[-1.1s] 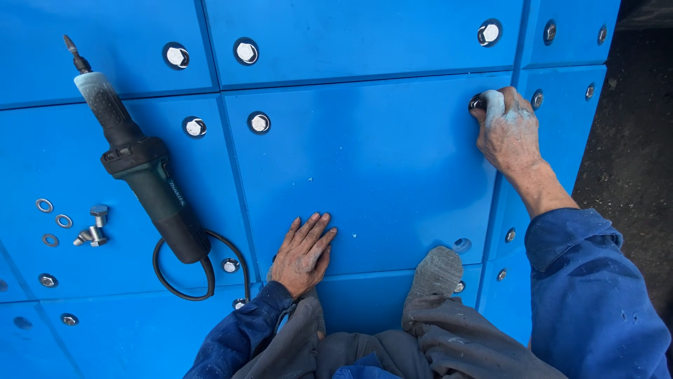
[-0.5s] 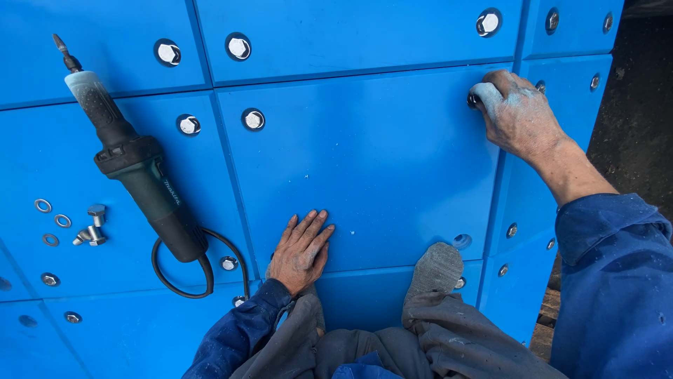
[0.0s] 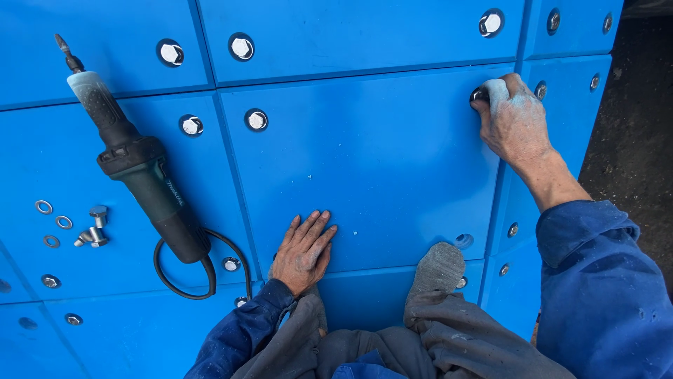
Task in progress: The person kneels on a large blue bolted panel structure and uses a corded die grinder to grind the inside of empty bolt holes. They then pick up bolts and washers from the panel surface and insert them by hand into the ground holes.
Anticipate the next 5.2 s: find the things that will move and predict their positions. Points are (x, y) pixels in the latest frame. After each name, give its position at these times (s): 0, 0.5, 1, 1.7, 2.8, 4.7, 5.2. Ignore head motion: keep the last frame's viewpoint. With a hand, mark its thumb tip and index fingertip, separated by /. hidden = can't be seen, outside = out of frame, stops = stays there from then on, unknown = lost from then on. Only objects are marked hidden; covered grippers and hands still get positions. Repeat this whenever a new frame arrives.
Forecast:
right hand: (476, 103)/(485, 96) (479, 106)/(488, 95) (486, 104)/(492, 91) (484, 110)/(490, 94) (480, 109)/(476, 93) (492, 104)/(483, 90) (487, 113)/(479, 102)

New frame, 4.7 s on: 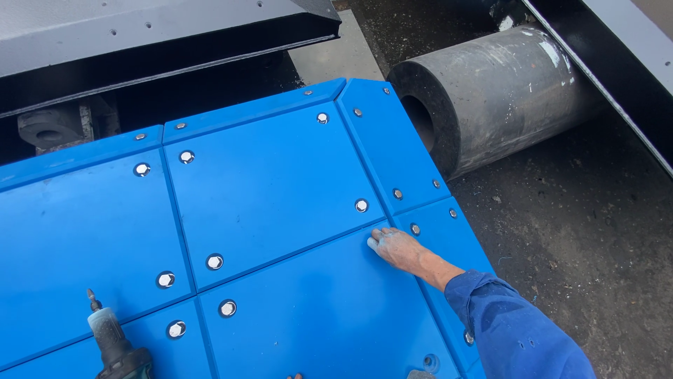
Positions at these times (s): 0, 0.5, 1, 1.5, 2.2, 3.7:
right hand: (386, 246)/(377, 240) (384, 252)/(376, 247) (381, 253)/(380, 242) (373, 248)/(380, 243) (375, 249)/(385, 245) (369, 257)/(377, 249)

